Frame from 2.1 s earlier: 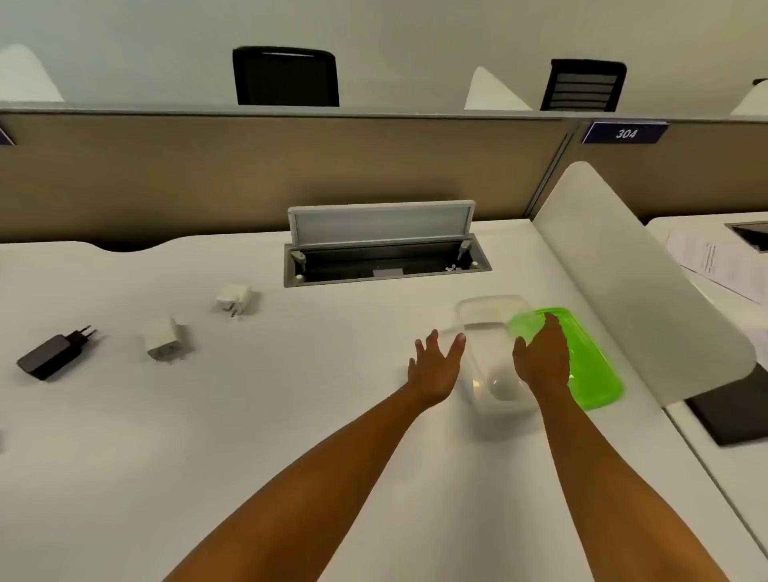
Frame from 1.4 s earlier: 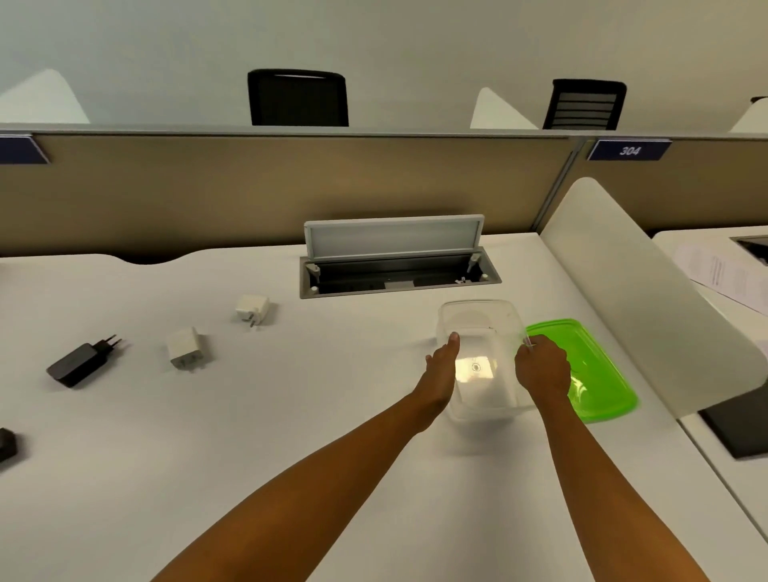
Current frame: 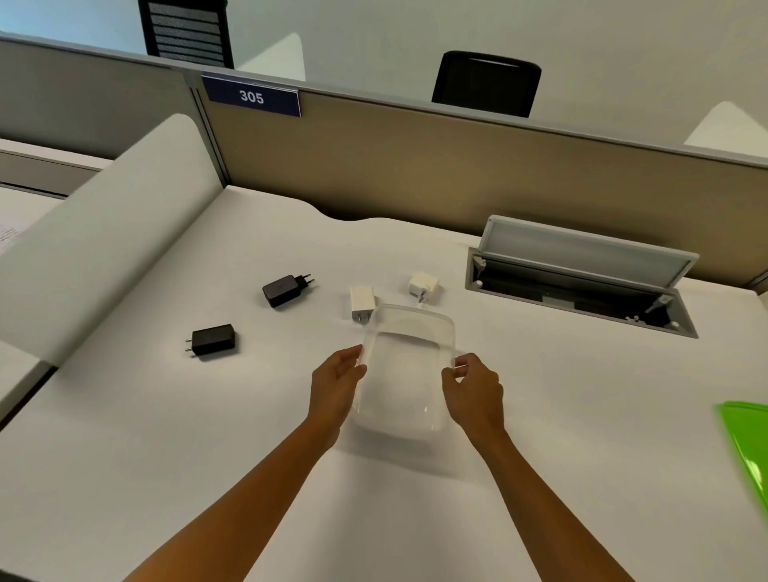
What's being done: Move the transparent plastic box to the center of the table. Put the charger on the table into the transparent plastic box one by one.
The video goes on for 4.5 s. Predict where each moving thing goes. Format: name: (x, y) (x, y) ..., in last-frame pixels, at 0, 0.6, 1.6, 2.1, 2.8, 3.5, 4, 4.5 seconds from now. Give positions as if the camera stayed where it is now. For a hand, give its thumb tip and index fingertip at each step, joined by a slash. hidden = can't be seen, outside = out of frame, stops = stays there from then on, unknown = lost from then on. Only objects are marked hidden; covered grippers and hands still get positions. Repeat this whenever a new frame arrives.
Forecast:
white charger with rounded plug: (422, 286) (422, 286) (398, 395) (396, 416) stops
white rectangular charger: (361, 302) (361, 302) (361, 302) (361, 302) (367, 306) (401, 368) (399, 386) (402, 387)
left hand: (360, 363)/(358, 348) (323, 374)/(317, 349) (326, 376)/(318, 349) (327, 375)/(318, 349) (327, 375)/(317, 349) (326, 376)/(318, 350) (327, 376)/(318, 350) (299, 311)/(270, 278)
right hand: (448, 364)/(459, 361) (435, 299)/(431, 275) (385, 412)/(392, 384) (382, 390)/(392, 387) (383, 302)/(356, 295) (390, 384)/(401, 361) (403, 377)/(406, 366) (417, 349)/(415, 340)

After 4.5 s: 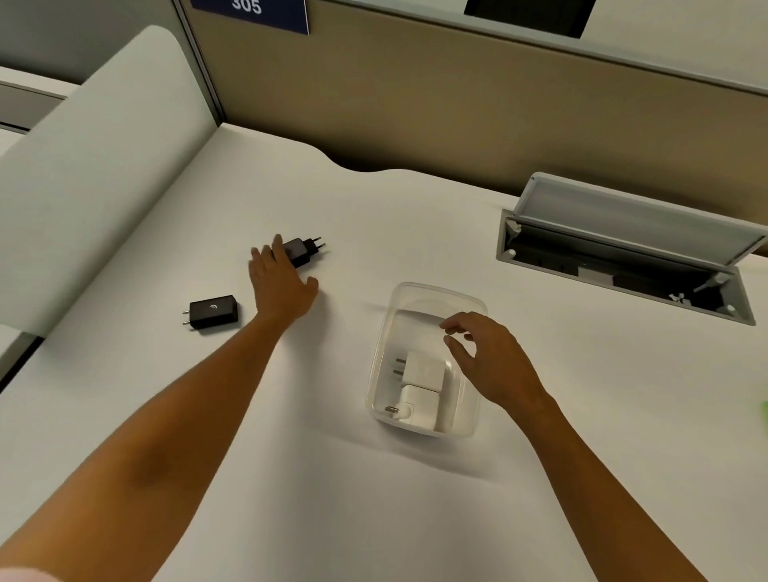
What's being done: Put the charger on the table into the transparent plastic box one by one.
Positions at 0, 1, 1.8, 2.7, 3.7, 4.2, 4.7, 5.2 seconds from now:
dark gray charger: (298, 252) (341, 267) (444, 348) stops
black charger with logo: (212, 312) (212, 312) (212, 312) (229, 314) (444, 322) (440, 323) (438, 323) (443, 332)
left hand: (309, 282)/(275, 242) (336, 282)/(328, 251) (431, 350)/(439, 334) (226, 339)/(214, 317) (430, 327)/(437, 304) (418, 334)/(430, 317) (438, 341)/(449, 331) (531, 367)/(543, 360)
right hand: (446, 337)/(443, 326) (478, 339)/(495, 310) (479, 356)/(498, 340) (485, 358)/(484, 348) (485, 358)/(487, 346) (485, 357)/(487, 346) (500, 377)/(496, 372) (665, 461)/(671, 448)

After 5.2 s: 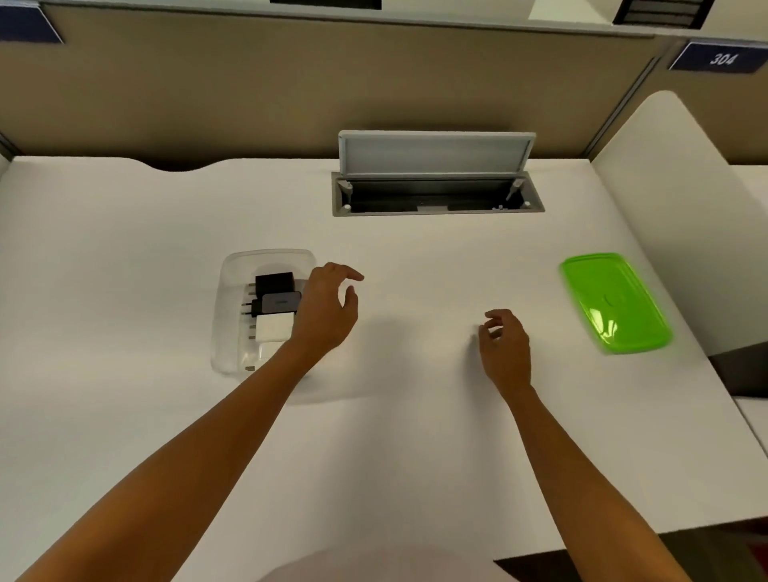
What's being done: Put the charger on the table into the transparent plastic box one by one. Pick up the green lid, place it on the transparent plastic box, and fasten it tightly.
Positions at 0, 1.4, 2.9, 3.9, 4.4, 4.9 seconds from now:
green plastic lid: (614, 302) (396, 264) (269, 311) (267, 312) stops
left hand: (350, 288)/(359, 279) (330, 291)/(327, 267) (221, 250)/(222, 273) (219, 273)/(219, 307) (211, 303)/(219, 346) (217, 306)/(211, 347)
right hand: (485, 330)/(488, 319) (417, 255)/(426, 246) (318, 242)/(323, 252) (315, 255)/(321, 275) (316, 303)/(323, 336) (317, 304)/(321, 333)

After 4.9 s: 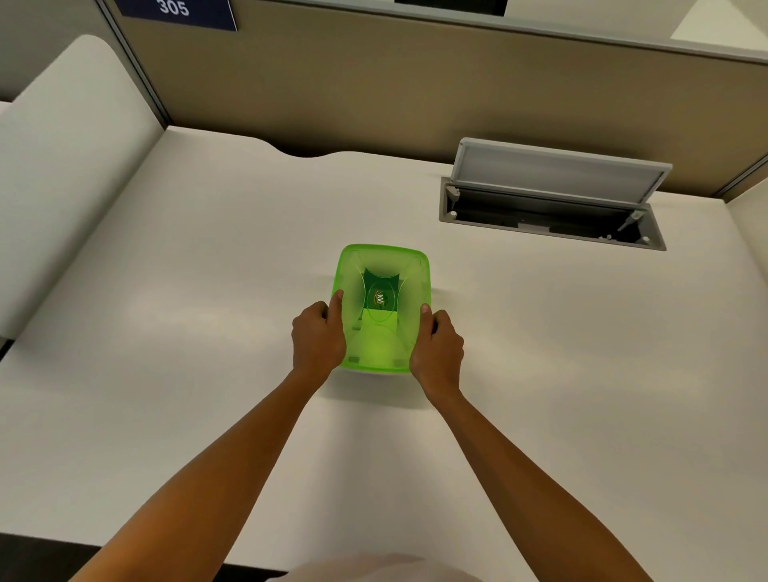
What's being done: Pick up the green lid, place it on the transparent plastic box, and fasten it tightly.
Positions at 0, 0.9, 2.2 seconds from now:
transparent plastic box: (382, 314) (415, 297) (444, 233)
green plastic lid: (382, 308) (414, 291) (444, 228)
left hand: (336, 292)/(326, 329) (385, 309)/(394, 331) (385, 205)/(381, 234)
right hand: (429, 308)/(428, 337) (473, 310)/(463, 337) (498, 208)/(498, 230)

